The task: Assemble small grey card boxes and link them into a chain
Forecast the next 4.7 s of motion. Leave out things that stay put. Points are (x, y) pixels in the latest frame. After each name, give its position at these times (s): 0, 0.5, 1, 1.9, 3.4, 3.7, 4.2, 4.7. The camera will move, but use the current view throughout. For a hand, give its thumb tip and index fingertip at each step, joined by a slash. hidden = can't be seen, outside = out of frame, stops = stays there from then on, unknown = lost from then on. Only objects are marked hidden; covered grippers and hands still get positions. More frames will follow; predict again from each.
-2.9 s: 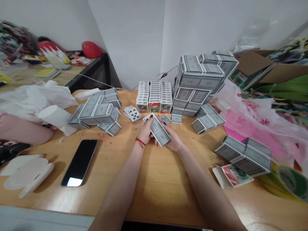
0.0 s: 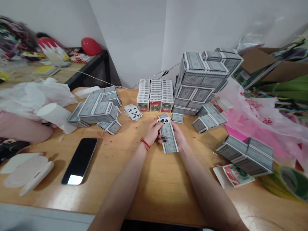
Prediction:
grey playing-card chain strip: (167, 135) (167, 135) (167, 133) (167, 135) (169, 123) stops
left hand: (164, 122)/(162, 127) (162, 121)/(160, 128) (166, 125)/(166, 121) (164, 126)/(163, 122) (166, 125)/(165, 126) (164, 125)/(161, 127) (165, 127)/(161, 128) (165, 129)/(159, 127)
right hand: (169, 121)/(160, 126) (167, 121)/(158, 127) (173, 121)/(170, 127) (170, 126)/(169, 124) (172, 125)/(171, 126) (165, 128)/(166, 125) (168, 129)/(167, 131) (165, 130)/(166, 132)

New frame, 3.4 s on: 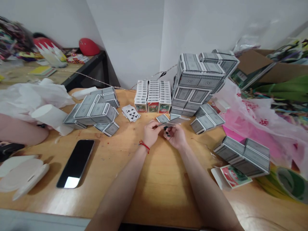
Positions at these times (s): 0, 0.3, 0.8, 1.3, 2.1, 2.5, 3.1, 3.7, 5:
grey playing-card chain strip: (168, 124) (166, 124) (167, 124) (167, 124) (168, 125) (168, 127) (159, 136) (151, 125) (152, 131)
left hand: (165, 127)/(163, 128) (162, 127)/(160, 128) (164, 128)/(159, 129) (164, 130)/(157, 129) (164, 131)/(156, 130) (164, 127)/(162, 118) (161, 131)/(164, 122) (143, 117)/(146, 111) (151, 116)/(159, 118)
right hand: (170, 127)/(170, 127) (163, 130)/(164, 127) (167, 131)/(166, 133) (164, 131)/(164, 134) (164, 132)/(164, 134) (168, 130)/(163, 128) (169, 129)/(167, 120) (163, 133)/(160, 126) (169, 127)/(173, 117)

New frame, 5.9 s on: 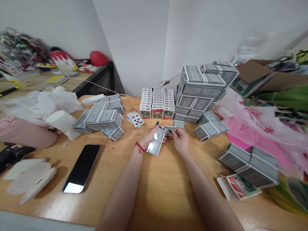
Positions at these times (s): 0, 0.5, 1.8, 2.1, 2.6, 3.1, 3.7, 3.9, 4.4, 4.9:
grey playing-card chain strip: (156, 141) (156, 140) (158, 143) (158, 144) (159, 144) (161, 145) (160, 146) (160, 146) (160, 147) (163, 142)
small folded grey card box: (170, 131) (174, 129) (173, 131) (174, 132) (175, 133) (177, 134) (175, 135) (174, 134) (172, 134) (173, 131)
left hand: (158, 125)/(165, 132) (158, 124)/(165, 129) (162, 127)/(168, 136) (164, 129)/(169, 136) (165, 130)/(169, 138) (167, 131)/(170, 139) (168, 132)/(171, 139) (167, 132)/(171, 139) (166, 131)/(171, 140) (168, 137)/(171, 134)

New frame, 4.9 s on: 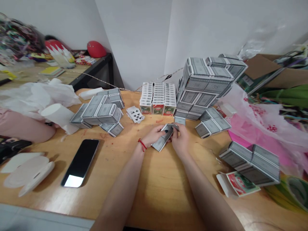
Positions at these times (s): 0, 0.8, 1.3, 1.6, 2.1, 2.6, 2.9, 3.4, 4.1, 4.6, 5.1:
grey playing-card chain strip: (163, 138) (162, 138) (165, 130) (170, 135) (168, 136) (168, 137) (166, 136) (176, 140) (179, 144) (176, 144) (174, 141)
clubs playing card: (136, 115) (136, 115) (136, 115) (136, 115) (136, 114) (135, 114) (143, 116) (148, 110) (155, 120) (152, 117) (157, 120)
left hand: (168, 134)/(171, 131) (167, 133)/(170, 130) (153, 119)/(159, 119) (140, 120)/(140, 115) (141, 122)/(143, 116) (132, 119)/(128, 111) (138, 120)/(141, 119) (143, 119)/(146, 118) (148, 118)/(148, 112) (145, 117)/(144, 114) (150, 118)/(148, 116)
right hand: (176, 129)/(172, 126) (171, 133)/(167, 126) (175, 127)/(179, 122) (174, 127)/(176, 124) (172, 128)/(173, 126) (171, 128)/(171, 126) (172, 128)/(172, 125) (176, 125)/(167, 125) (175, 126)/(164, 129) stops

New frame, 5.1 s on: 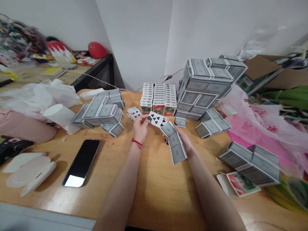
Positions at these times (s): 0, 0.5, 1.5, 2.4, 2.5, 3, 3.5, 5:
grey playing-card chain strip: (175, 142) (173, 142) (176, 144) (176, 144) (177, 145) (174, 143) (172, 132) (165, 129)
clubs playing card: (158, 120) (159, 124) (164, 127) (164, 127) (164, 127) (164, 127) (156, 122) hidden
left hand: (150, 118)/(149, 117) (152, 120)/(152, 118) (158, 124)/(159, 122) (161, 126)/(161, 123) (161, 126)/(162, 123) (161, 127)/(162, 124) (157, 124)/(156, 121) (159, 123)/(160, 121)
right hand: (174, 126)/(165, 128) (172, 128)/(165, 126) (173, 128)/(169, 129) (172, 128)/(168, 130) (173, 128)/(168, 130) (172, 127)/(167, 129) (176, 125)/(170, 127) (165, 136)/(167, 123)

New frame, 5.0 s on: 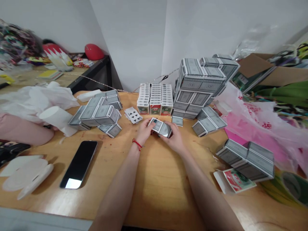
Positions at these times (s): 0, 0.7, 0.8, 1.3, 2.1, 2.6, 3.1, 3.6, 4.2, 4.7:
grey playing-card chain strip: (162, 128) (161, 129) (161, 129) (161, 130) (162, 131) (163, 129) (162, 144) (157, 143) (154, 143) (152, 146)
small folded grey card box: (177, 121) (177, 121) (177, 121) (177, 121) (177, 121) (177, 121) (177, 121) (177, 121) (171, 128) (172, 124)
clubs playing card: hidden hidden hidden hidden hidden hidden (159, 120) (152, 119) (155, 119) (159, 123)
left hand: (156, 123)/(156, 120) (153, 121)/(154, 123) (153, 121)/(154, 123) (154, 123)/(155, 125) (156, 125)/(156, 129) (142, 119)/(151, 126) (160, 126)/(162, 125) (154, 120)/(162, 121) (152, 119)/(165, 127) (156, 122)/(164, 130)
right hand: (161, 136)/(163, 123) (160, 137)/(163, 124) (160, 138)/(163, 125) (160, 138)/(162, 125) (160, 139)/(163, 126) (168, 131)/(169, 121) (166, 128)/(163, 129) (172, 130)/(172, 123) (172, 129)/(178, 121) (176, 124)/(174, 122)

